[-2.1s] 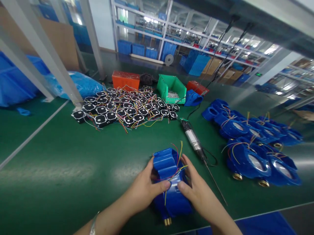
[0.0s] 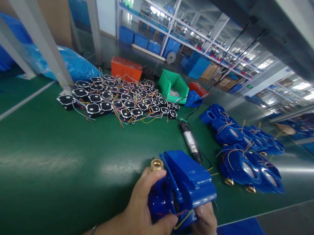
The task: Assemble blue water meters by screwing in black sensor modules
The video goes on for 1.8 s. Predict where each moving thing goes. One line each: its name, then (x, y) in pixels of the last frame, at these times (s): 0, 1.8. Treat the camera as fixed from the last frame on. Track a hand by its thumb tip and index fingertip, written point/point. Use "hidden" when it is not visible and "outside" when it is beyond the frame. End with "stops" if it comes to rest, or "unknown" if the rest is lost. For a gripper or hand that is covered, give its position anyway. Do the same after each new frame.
assembled blue water meter: (179, 191) (157, 197)
left hand: (171, 215)/(160, 174) (138, 164)/(142, 156)
right hand: (197, 202)/(187, 167) (173, 186)/(166, 167)

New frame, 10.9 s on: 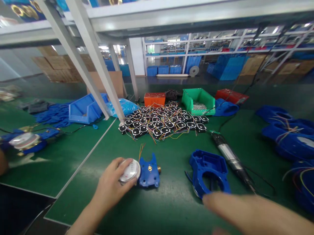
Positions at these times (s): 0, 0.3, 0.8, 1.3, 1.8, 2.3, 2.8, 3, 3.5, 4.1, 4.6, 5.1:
water meter body with white dial: (137, 172) (156, 177) (156, 177) (173, 182) (174, 184) (172, 183) (172, 182) (175, 180) (175, 180) (175, 180) (175, 180) (167, 183)
blue plastic meter housing: (209, 174) (209, 174) (209, 176) (229, 149) (189, 157) (181, 159) (175, 159) (177, 159) (180, 160) (186, 176) (187, 180) (179, 185)
left hand: (133, 177)/(131, 161) (147, 163)/(145, 155) (164, 160)/(166, 163) (179, 161)/(178, 160) (176, 162)/(173, 165) (171, 158)/(168, 164) (170, 156)/(171, 152) (164, 150)/(166, 149) (166, 157)/(166, 144) (168, 169)/(169, 153) (170, 173)/(174, 156) (162, 177)/(164, 163)

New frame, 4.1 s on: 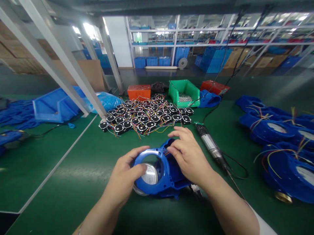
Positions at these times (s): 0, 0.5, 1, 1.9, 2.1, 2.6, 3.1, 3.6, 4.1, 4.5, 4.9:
water meter body with white dial: (150, 176) (150, 176) (146, 180) (151, 185) (152, 185) (153, 185) (157, 189) (158, 189) (159, 193) stops
blue plastic meter housing: (163, 171) (164, 176) (159, 180) (152, 173) (153, 173) (154, 174) (157, 177) stops
blue-handled cutting pliers: (196, 189) (196, 189) (196, 189) (196, 189) (196, 189) (196, 189) (196, 189) (187, 159) (176, 138) (148, 142) (147, 141)
left hand: (146, 166)/(148, 148) (147, 170)/(152, 151) (141, 174)/(145, 158) (154, 165)/(146, 142) (155, 169)/(146, 144) (155, 169)/(147, 145) (154, 167)/(145, 148) (150, 166)/(145, 148) (151, 169)/(148, 151) stops
right hand: (169, 146)/(170, 151) (169, 146)/(172, 154) (172, 146)/(176, 153) (168, 160)/(166, 150) (168, 160)/(165, 150) (168, 161)/(164, 150) (172, 159)/(168, 151) (178, 172)/(183, 155) (187, 140)/(189, 114) (161, 155)/(159, 133) (160, 156)/(160, 135)

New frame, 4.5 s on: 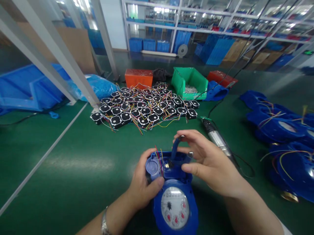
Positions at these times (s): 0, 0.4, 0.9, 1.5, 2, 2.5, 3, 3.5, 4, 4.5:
blue-handled cutting pliers: (178, 154) (177, 155) (177, 156) hidden (235, 140) (208, 163) (202, 165) stops
black sensor module with wires: (192, 113) (192, 113) (192, 113) (192, 113) (192, 113) (192, 113) (191, 115) (194, 121) (185, 167) (177, 169)
left hand: (163, 176)/(154, 151) (162, 177)/(154, 151) (163, 176)/(154, 151) (163, 176)/(154, 150) (162, 177)/(154, 151) (161, 176)/(153, 151) (161, 176)/(154, 151) (160, 173)/(155, 146) (143, 195)/(153, 195) (148, 197)/(157, 199)
right hand: (181, 163)/(177, 133) (178, 163)/(177, 135) (177, 163)/(178, 137) (177, 163)/(178, 136) (239, 143)/(251, 111) (184, 156)/(184, 139) (190, 112)/(195, 111) (195, 124)/(197, 115) (191, 178)/(185, 165) (183, 177)/(174, 168)

